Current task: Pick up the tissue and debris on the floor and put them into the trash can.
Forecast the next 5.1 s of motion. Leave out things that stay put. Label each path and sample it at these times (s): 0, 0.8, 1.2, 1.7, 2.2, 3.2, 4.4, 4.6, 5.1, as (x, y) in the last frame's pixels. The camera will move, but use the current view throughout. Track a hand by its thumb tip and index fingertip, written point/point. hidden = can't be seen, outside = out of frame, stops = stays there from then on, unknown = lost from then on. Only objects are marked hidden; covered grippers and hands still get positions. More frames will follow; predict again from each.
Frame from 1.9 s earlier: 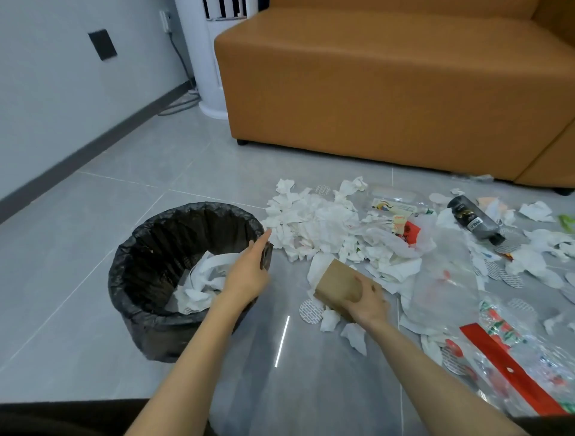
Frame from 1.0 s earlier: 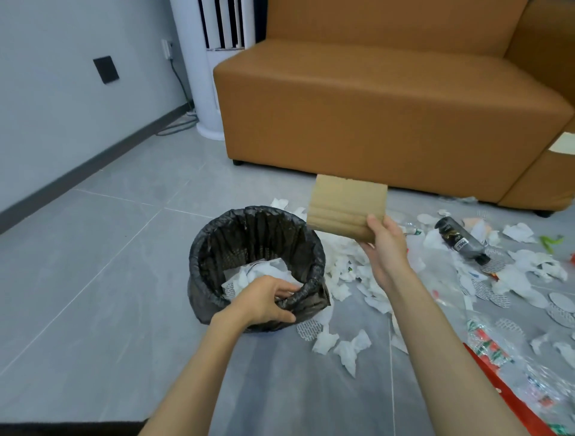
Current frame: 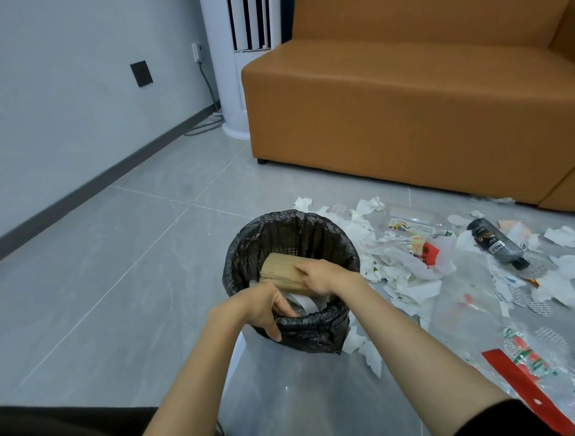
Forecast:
trash can with black liner: (291, 279) (262, 260) (235, 253) stops
folded brown cardboard: (289, 273) (250, 240) stops
white tissue piece: hidden hidden (340, 289) (340, 289) (340, 289) (343, 291) (247, 226) (229, 239) (246, 255)
tissue scraps with round patterned seal: (354, 340) (354, 340) (354, 340) (334, 318) (339, 320) (387, 316) (294, 206) (249, 215) hidden
left hand: (281, 340)/(298, 318) (280, 308)/(283, 290) (264, 275)/(266, 273) (269, 281)/(269, 266) (307, 278)/(322, 259) (315, 351)/(339, 294) (239, 233)/(240, 226) (230, 252)/(214, 225) (247, 249)/(237, 212)
right hand: (303, 278)/(296, 267) (323, 240)/(311, 229) (344, 331)/(344, 308) (345, 335)/(347, 328) (335, 346)/(333, 329) (367, 371)/(365, 335) (280, 217)/(286, 220) (250, 216)/(254, 208) (293, 225)/(289, 212)

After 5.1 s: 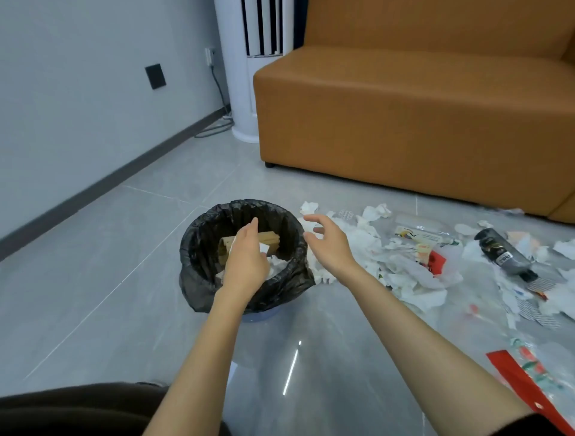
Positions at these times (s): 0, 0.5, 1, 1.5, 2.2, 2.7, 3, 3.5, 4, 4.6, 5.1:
clear and red plastic wrapper: (526, 388) (526, 388) (505, 356) (546, 327) outside (553, 159) (391, 144) (306, 186) (248, 175) (250, 211) (244, 229)
left hand: (261, 251)/(253, 214) (386, 279)/(391, 257) (461, 327)/(465, 306) (533, 312)/(511, 324) (568, 244)/outside (533, 110)/(524, 177) (380, 124)/(381, 135) (301, 172)/(298, 170) (249, 169)/(239, 170) (251, 210)/(242, 209) (238, 231)/(232, 231)
right hand: (307, 229)/(304, 215) (472, 320)/(472, 299) (509, 384)/(498, 387) (538, 360)/(535, 360) outside (527, 183)/(512, 172) (396, 172)/(381, 175) (329, 213)/(340, 206) (292, 248)/(298, 230) (293, 247)/(298, 236) (298, 250)/(298, 238)

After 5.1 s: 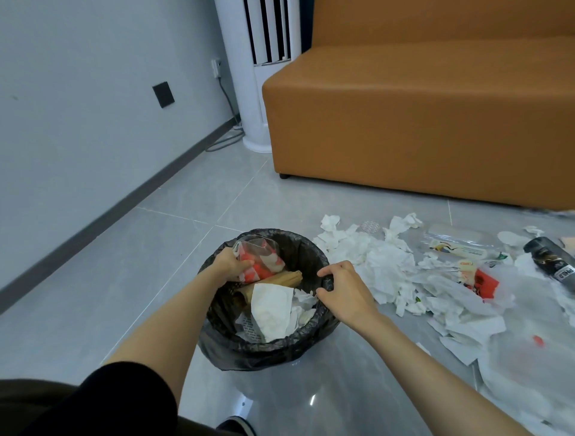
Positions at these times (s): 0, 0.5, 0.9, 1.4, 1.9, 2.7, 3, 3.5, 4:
trash can with black liner: (267, 301) (270, 307) (272, 309) (282, 315) (274, 302) (259, 297) stops
clear and red plastic wrapper: (258, 259) (257, 264) (261, 259) (266, 272) (273, 258) (267, 248) stops
white plastic bag with red packaging: (474, 287) (474, 287) (474, 287) (474, 287) (474, 287) (474, 287) (474, 287) (471, 290) (466, 308)
left hand: (251, 262)/(244, 262) (251, 272)/(241, 275) (262, 253)/(242, 212) (248, 262)/(258, 268) (256, 261)/(260, 230) (377, 281)/(388, 259) (385, 297)/(386, 267) (379, 311)/(389, 279) (379, 321)/(385, 322)
right hand: (320, 285)/(319, 270) (325, 287)/(322, 269) (328, 297)/(327, 271) (344, 306)/(337, 280) (336, 308)/(329, 291) (451, 357)/(452, 336) (467, 336)/(482, 308) (442, 329)/(453, 295) (450, 334)/(444, 314)

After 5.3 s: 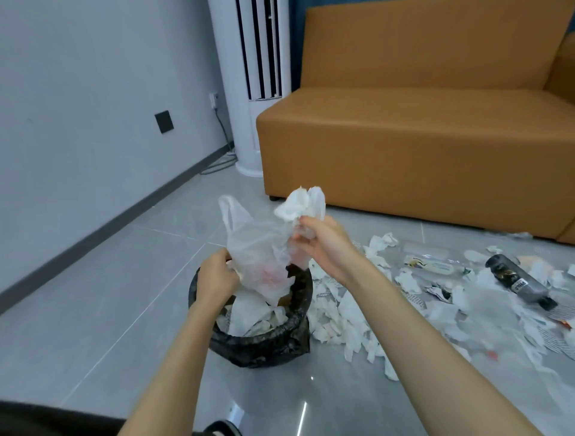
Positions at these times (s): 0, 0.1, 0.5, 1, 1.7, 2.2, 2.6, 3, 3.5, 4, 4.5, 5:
white plastic bag with red packaging: (268, 252) (264, 270) (262, 295) (273, 297) (270, 314) (265, 304) stops
bunch of tissues with patterned seal: hidden hidden hidden hidden hidden hidden (370, 308) (370, 308) (377, 331) (366, 357) (374, 370) (366, 260)
left hand: (230, 269)/(237, 256) (225, 275)/(229, 251) (255, 267)/(256, 259) (278, 316)/(280, 284) (269, 324)/(269, 314) (277, 291)/(281, 278) (348, 275)/(354, 259) (371, 334)/(374, 312) (368, 363)/(368, 351) (368, 364)/(366, 334) (348, 372)/(354, 369) (353, 273)/(344, 276)
right hand: (298, 220)/(294, 217) (290, 250)/(284, 248) (276, 307)/(271, 292) (310, 288)/(301, 265) (300, 293)/(298, 274) (348, 300)/(342, 284) (421, 338)/(417, 324) (429, 378)/(429, 350) (414, 354)/(417, 354) (386, 378)/(380, 357) (404, 352)/(400, 347) (388, 274)/(385, 269)

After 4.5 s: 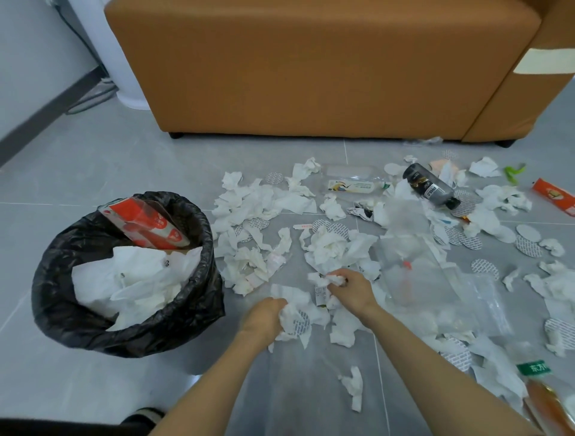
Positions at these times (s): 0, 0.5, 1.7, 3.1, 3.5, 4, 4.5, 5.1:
bunch of tissues with patterned seal: (303, 308) (272, 197) (115, 259) (115, 259) (115, 259) (115, 259) hidden hidden
bunch of tissues and plastic film: hidden hidden (252, 269) (298, 300) (310, 294) (290, 198) (153, 203) (159, 257)
left hand: (277, 318)/(284, 311) (255, 218)/(240, 227) (215, 230)/(216, 199) (270, 305)/(279, 288) (278, 295)/(284, 286) (247, 207)/(238, 193) (97, 224)/(92, 207) (155, 286)/(155, 256)
right hand: (330, 284)/(327, 279) (299, 210)/(296, 205) (283, 254)/(280, 242) (328, 331)/(324, 321) (333, 302)/(331, 299) (299, 203)/(300, 194) (153, 197)/(150, 191) (177, 269)/(158, 245)

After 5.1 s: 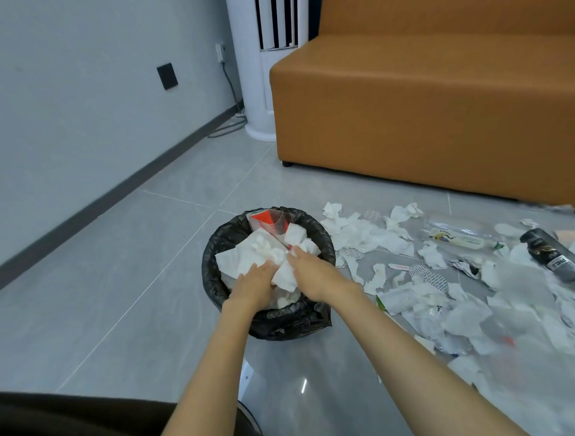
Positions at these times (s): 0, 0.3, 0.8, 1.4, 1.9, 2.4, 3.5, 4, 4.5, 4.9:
bunch of tissues and plastic film: (282, 263) (278, 274) (274, 289) (279, 281) (259, 275) (259, 275) (259, 275) (259, 275) hidden hidden
small white tissue scrap: hidden hidden hidden hidden (383, 325) (383, 325) (390, 333) (399, 283) (318, 213) hidden
crumpled white tissue wad: hidden hidden hidden hidden (425, 317) (425, 317) (417, 341) (446, 283) (356, 200) (276, 236)
left hand: (280, 285)/(280, 261) (273, 289)/(273, 271) (266, 305)/(271, 286) (274, 286)/(275, 271) (343, 255)/(343, 230) (395, 318)/(395, 294) (384, 329)/(391, 315) (398, 284)/(400, 281) (316, 213)/(318, 206) (242, 242)/(246, 238)
right hand: (302, 275)/(288, 252) (306, 282)/(294, 274) (303, 294)/(297, 290) (307, 261)/(285, 255) (408, 262)/(392, 248) (458, 359)/(459, 337) (420, 342)/(420, 328) (452, 279)/(452, 274) (358, 208)/(355, 189) (283, 241)/(275, 222)

